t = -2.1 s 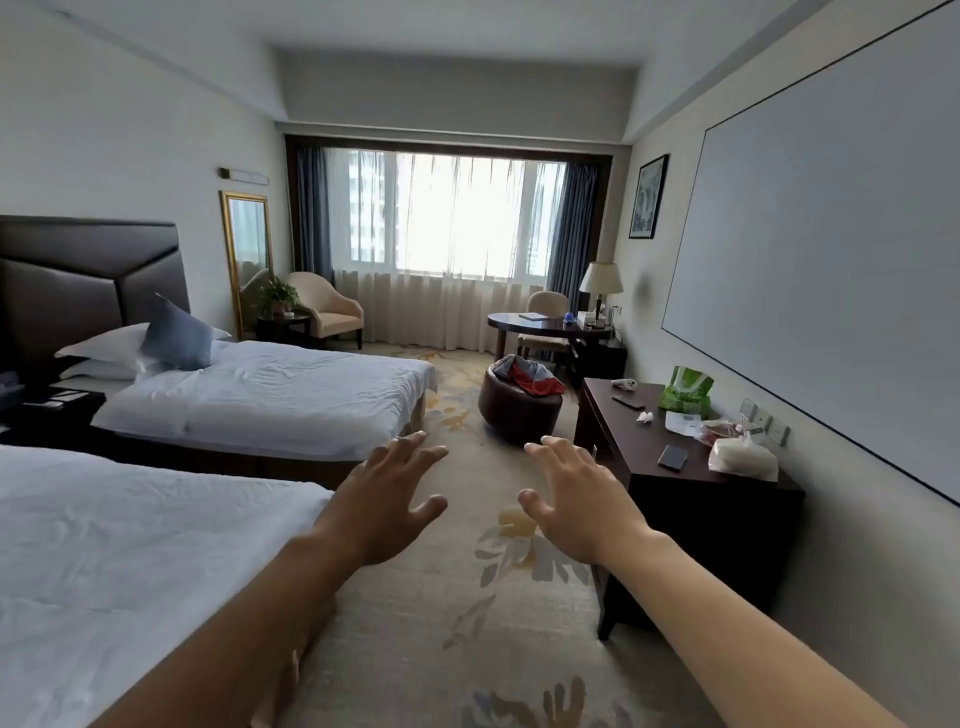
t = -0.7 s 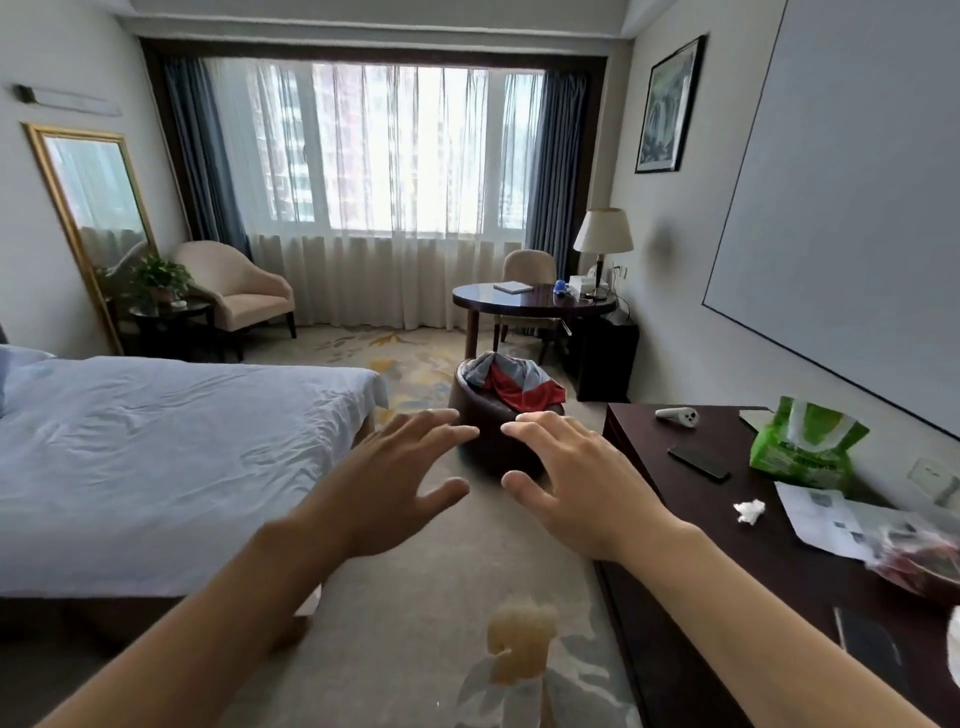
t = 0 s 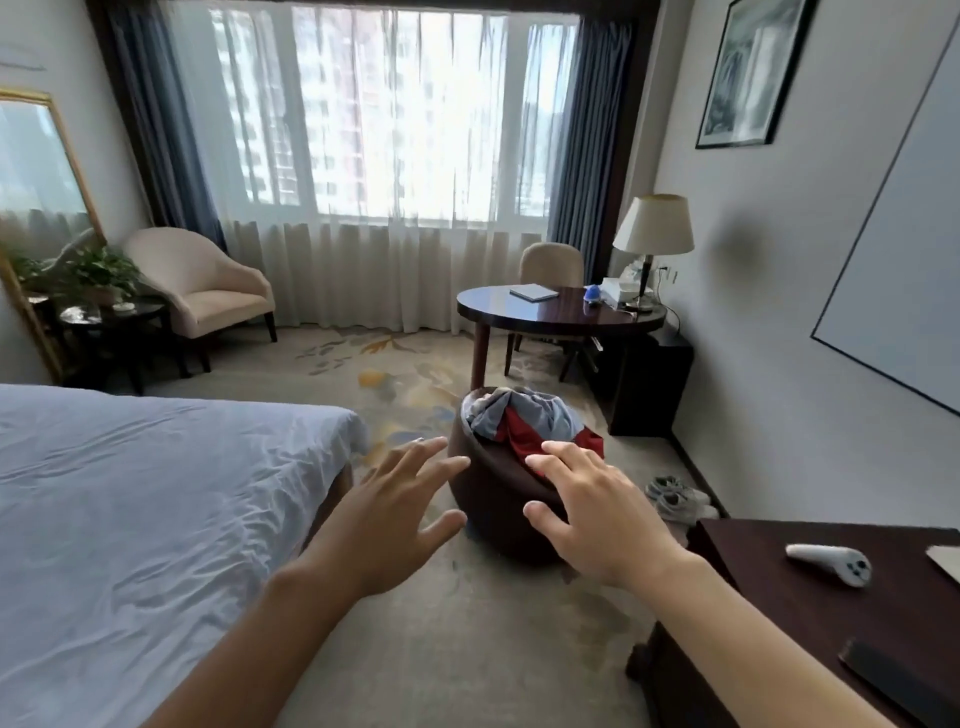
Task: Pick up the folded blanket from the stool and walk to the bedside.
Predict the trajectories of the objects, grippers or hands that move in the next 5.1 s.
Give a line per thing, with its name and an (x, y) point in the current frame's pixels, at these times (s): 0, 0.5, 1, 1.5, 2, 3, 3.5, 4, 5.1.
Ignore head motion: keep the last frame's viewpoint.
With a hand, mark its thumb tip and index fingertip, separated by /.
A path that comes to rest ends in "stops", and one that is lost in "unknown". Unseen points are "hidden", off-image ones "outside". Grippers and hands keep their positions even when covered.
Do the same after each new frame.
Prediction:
grey-blue, red and cream blanket: (525, 425) (525, 425) (525, 425) (525, 425) (528, 413) (440, 335) (307, 352) (177, 399) (118, 488)
left hand: (464, 499)/(469, 441) (507, 358)/(510, 341) (518, 340)/(522, 332) (513, 389)/(518, 382) (520, 393)/(528, 391) (432, 319)/(429, 312) (298, 329)/(288, 321) (148, 366)/(131, 359) (134, 436)/(123, 433)
right hand: (523, 489)/(527, 442) (532, 365)/(535, 352) (533, 345)/(538, 343) (531, 392)/(539, 387) (536, 400)/(533, 398) (434, 312)/(430, 314) (298, 321)/(291, 328) (144, 362)/(134, 364) (141, 435)/(133, 432)

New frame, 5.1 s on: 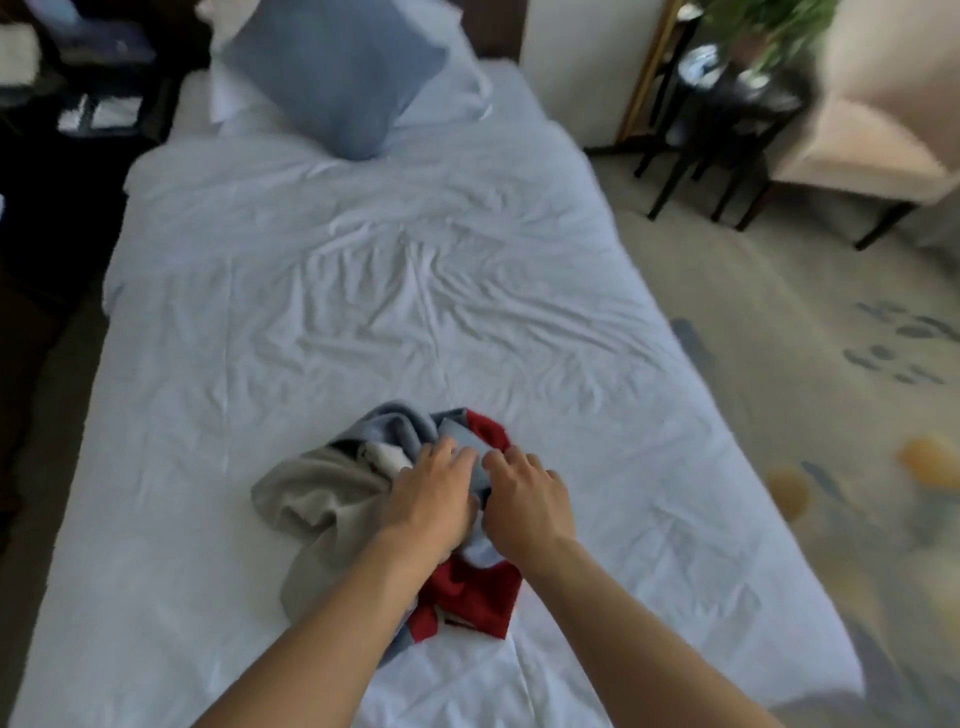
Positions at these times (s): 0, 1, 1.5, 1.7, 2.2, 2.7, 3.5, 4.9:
grey-blue, red and cream blanket: (398, 525) hidden hidden hidden hidden hidden hidden (375, 527)

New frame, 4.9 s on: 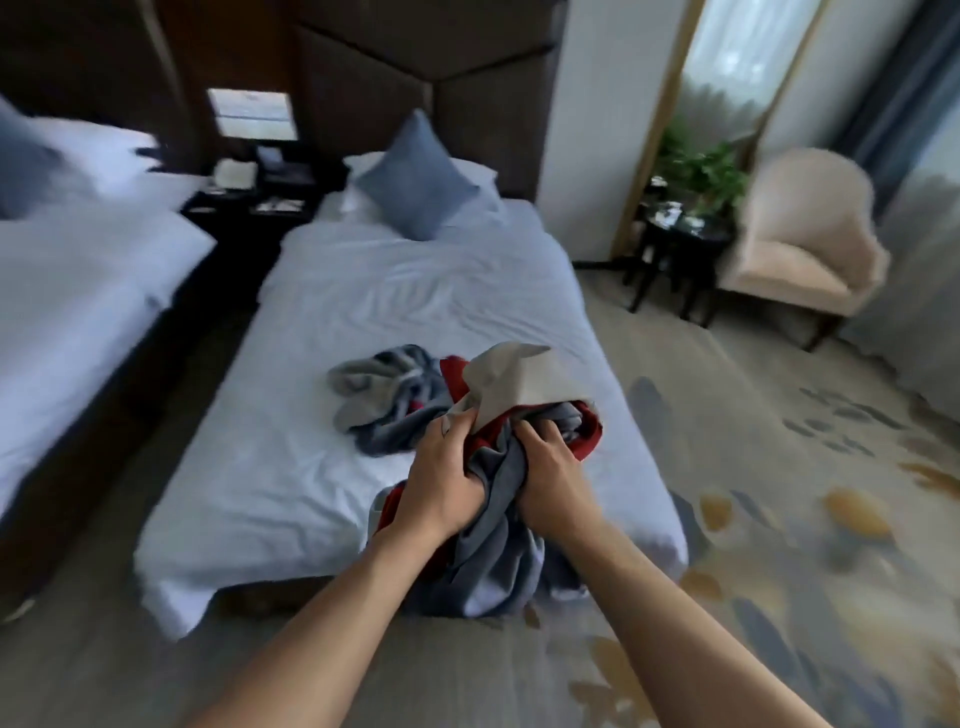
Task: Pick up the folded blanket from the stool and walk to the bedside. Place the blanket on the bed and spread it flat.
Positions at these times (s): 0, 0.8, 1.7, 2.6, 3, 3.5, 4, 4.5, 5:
grey-blue, red and cream blanket: (492, 473) outside outside outside outside outside outside outside outside
left hand: (462, 456)/(464, 397) outside outside outside outside outside outside outside outside
right hand: (479, 460)/(487, 436) outside outside outside outside outside outside outside outside

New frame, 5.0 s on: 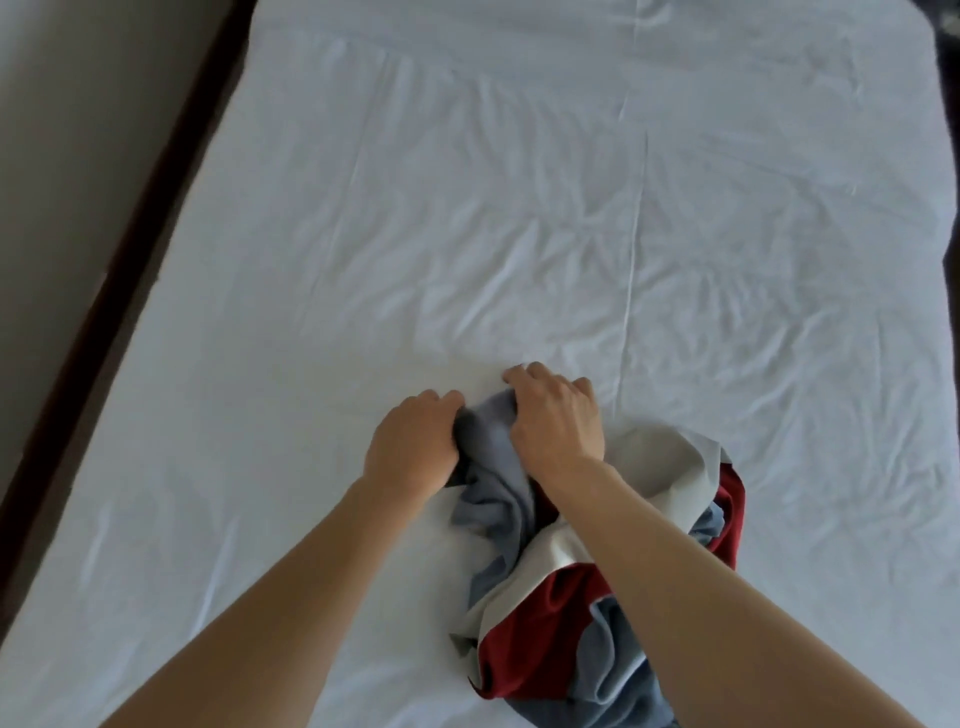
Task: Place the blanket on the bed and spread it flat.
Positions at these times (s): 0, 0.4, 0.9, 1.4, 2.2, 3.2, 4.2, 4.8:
grey-blue, red and cream blanket: (585, 578) (511, 552) (484, 528) (391, 483) (336, 473) (320, 478) (295, 485) (305, 485)
left hand: (435, 422)/(440, 421) (273, 437)/(275, 435) (323, 397)/(322, 396) (225, 365)/(222, 368) (194, 399)/(207, 395) (142, 384)/(135, 395) (130, 411)/(134, 417) (131, 392)/(150, 381)
right hand: (526, 399)/(501, 370) (389, 390)/(367, 349) (367, 350)/(363, 348) (306, 324)/(295, 290) (227, 319)/(199, 309) (187, 343)/(162, 332) (129, 356)/(128, 369) (162, 333)/(167, 343)

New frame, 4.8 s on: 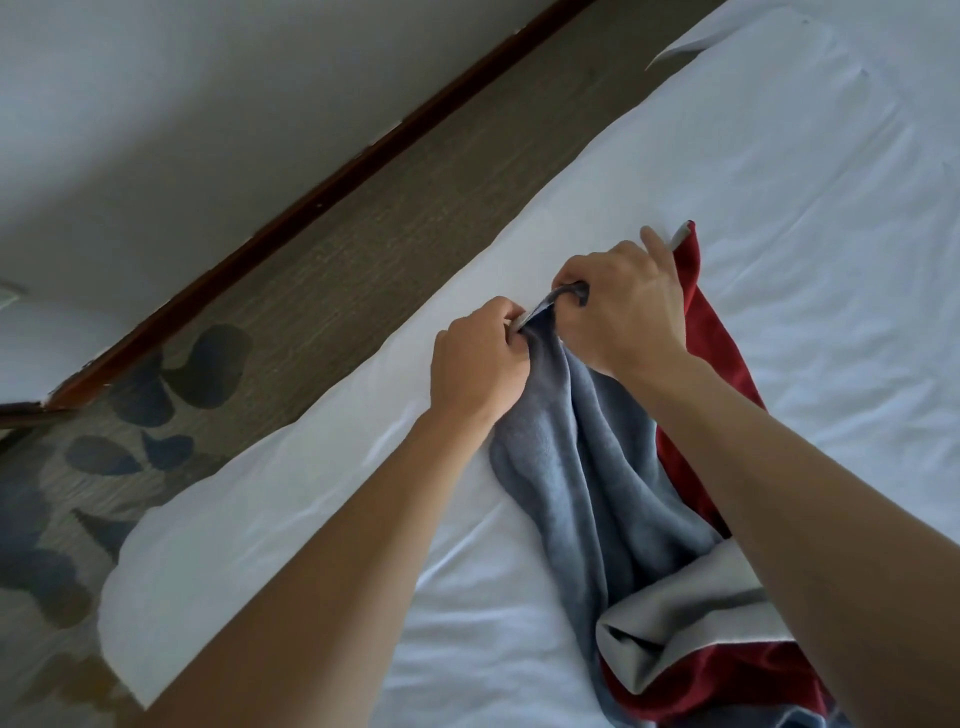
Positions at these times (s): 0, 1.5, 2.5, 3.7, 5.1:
grey-blue, red and cream blanket: (645, 540) (565, 496) (572, 503) outside outside
left hand: (512, 322)/(525, 318) (368, 338)/(352, 357) (408, 313)/(396, 297) outside outside
right hand: (584, 290)/(565, 294) (538, 283)/(520, 274) (595, 316)/(592, 276) outside outside

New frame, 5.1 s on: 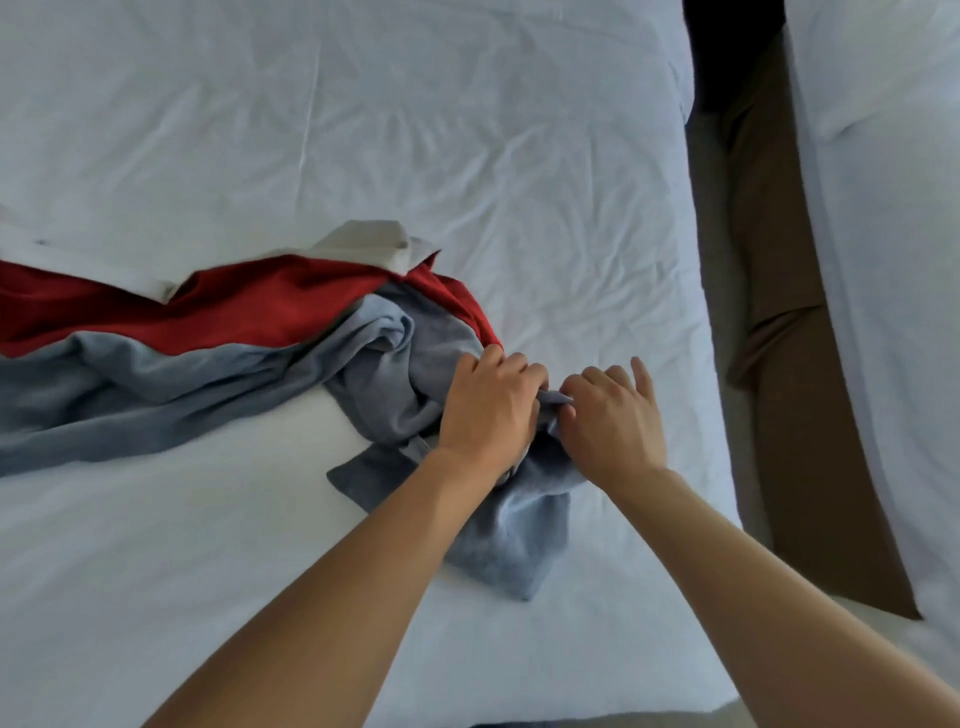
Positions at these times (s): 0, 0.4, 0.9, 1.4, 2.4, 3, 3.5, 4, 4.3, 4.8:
grey-blue, red and cream blanket: (330, 368) (402, 351) (385, 350) (416, 346) (519, 346) (517, 342) (527, 338) (538, 337) (532, 335) (539, 347)
left hand: (539, 389)/(536, 387) (577, 380)/(575, 360) (553, 462)/(539, 443) (632, 461)/(631, 467) (665, 327)/(679, 328) (697, 332)/(701, 333) (708, 339)/(695, 345) (753, 328)/(743, 336) (733, 360)/(717, 370) (730, 362)/(722, 368)
right hand: (572, 408)/(575, 415) (639, 381)/(629, 359) (570, 423)/(576, 416) (655, 420)/(650, 428) (691, 405)/(687, 418) (710, 403)/(722, 418) (721, 414)/(748, 441) (766, 374)/(768, 373) (750, 402)/(755, 418) (754, 414)/(758, 416)

